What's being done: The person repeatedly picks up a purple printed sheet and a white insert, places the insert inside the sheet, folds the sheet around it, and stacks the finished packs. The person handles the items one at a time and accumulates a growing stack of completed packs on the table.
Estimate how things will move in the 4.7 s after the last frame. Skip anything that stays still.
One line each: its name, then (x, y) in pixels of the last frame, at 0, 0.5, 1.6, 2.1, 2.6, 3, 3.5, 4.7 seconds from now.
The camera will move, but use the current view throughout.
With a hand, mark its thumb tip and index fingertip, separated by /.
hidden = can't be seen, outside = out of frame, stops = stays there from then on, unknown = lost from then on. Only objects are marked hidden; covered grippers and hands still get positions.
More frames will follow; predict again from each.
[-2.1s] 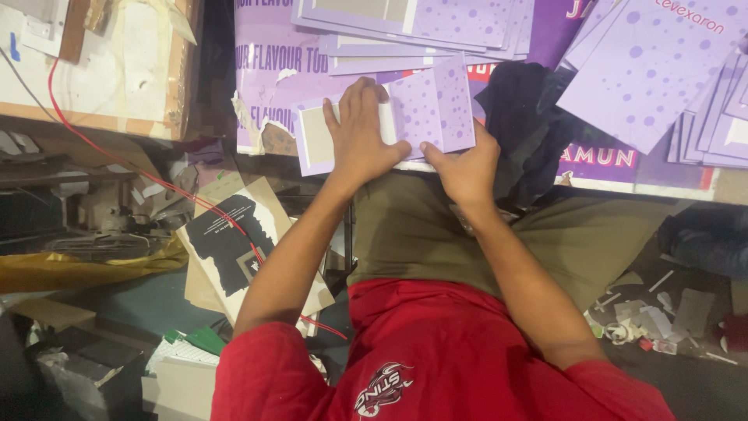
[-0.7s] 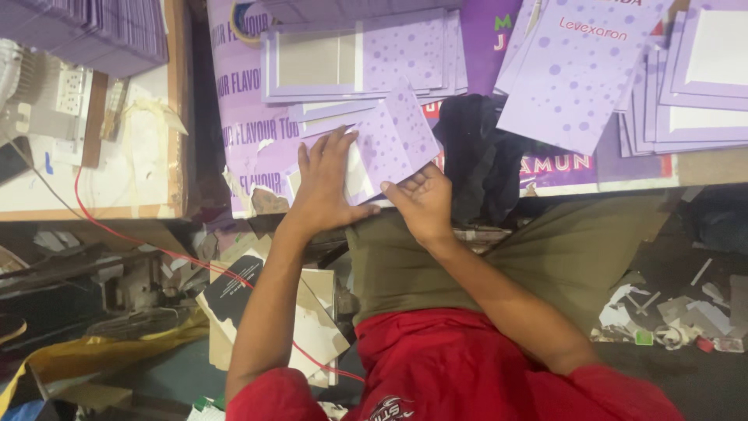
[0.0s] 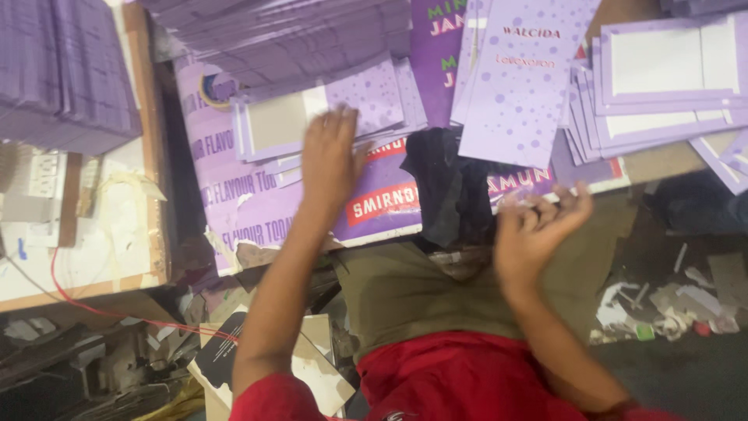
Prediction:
purple dotted cover with grey insert: (324, 111) (304, 134) stops
purple dotted cover with grey insert: (524, 61) (509, 56) (350, 230) (337, 220) (333, 235) (357, 204) (362, 197) (329, 196)
black cloth: (451, 185) (454, 185) (333, 222) (419, 159) (353, 212) (468, 229) (312, 243) (502, 175)
left hand: (374, 149)/(358, 107) (471, 191)/(438, 130) (289, 274)/(288, 260) (274, 270)/(276, 258) (276, 272)/(275, 258) (296, 295)/(292, 290) (305, 264)/(305, 267) (287, 266)/(276, 266)
right hand: (506, 195)/(549, 177) (518, 154)/(527, 139) (338, 246)/(343, 216) (409, 188)/(408, 158) (361, 233)/(365, 215) (445, 276)/(465, 249) (319, 264)/(321, 244) (419, 209)/(426, 182)

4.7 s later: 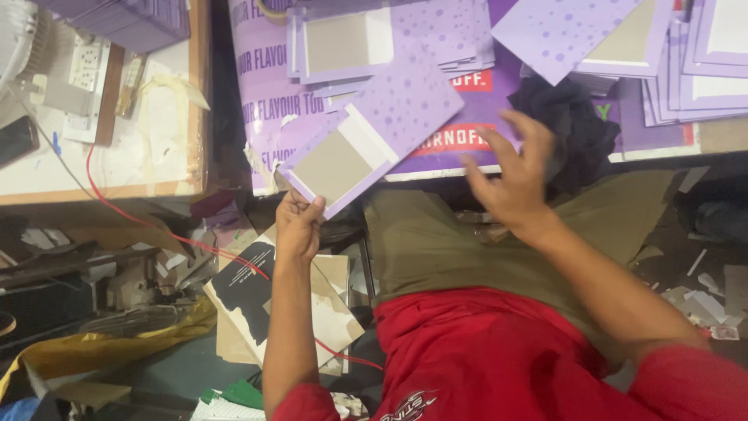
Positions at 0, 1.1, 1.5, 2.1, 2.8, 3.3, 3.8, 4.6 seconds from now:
purple dotted cover with grey insert: (372, 134) (389, 161) (383, 160) (389, 162) (390, 165) (385, 162) (380, 163) (402, 150)
left hand: (320, 199)/(308, 197) (425, 181)/(401, 126) (424, 179)/(399, 127) (424, 196)/(400, 128) (421, 195)/(399, 131) (421, 192)/(399, 131) (423, 194)/(400, 129) (434, 185)/(398, 136)
right hand: (474, 152)/(490, 121) (424, 133)/(450, 112) (429, 135)/(439, 101) (427, 130)/(438, 114) (424, 122)/(438, 115) (441, 178)/(454, 142) (434, 173)/(449, 135) (464, 144)/(468, 120)

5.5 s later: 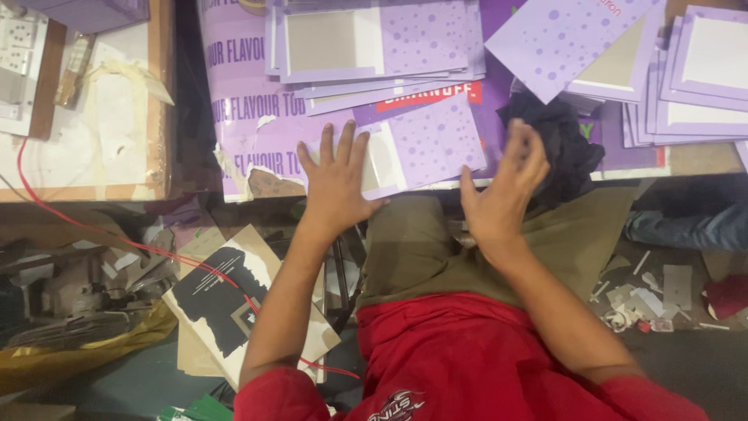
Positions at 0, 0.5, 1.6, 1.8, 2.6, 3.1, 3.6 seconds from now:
purple dotted cover with grey insert: (395, 152) (398, 142) (396, 141) (393, 138) (387, 144) stops
left hand: (388, 201)/(364, 133) (387, 196)/(384, 127) (380, 192)/(378, 128) (378, 190)/(374, 125) (369, 190)/(369, 129) (365, 190)/(373, 127) (369, 185)/(389, 116)
right hand: (460, 171)/(498, 130) (410, 174)/(422, 154) (388, 111)/(409, 107) (387, 105)/(406, 101) (400, 173)/(422, 164) (401, 174)/(421, 165) (400, 181)/(416, 169)

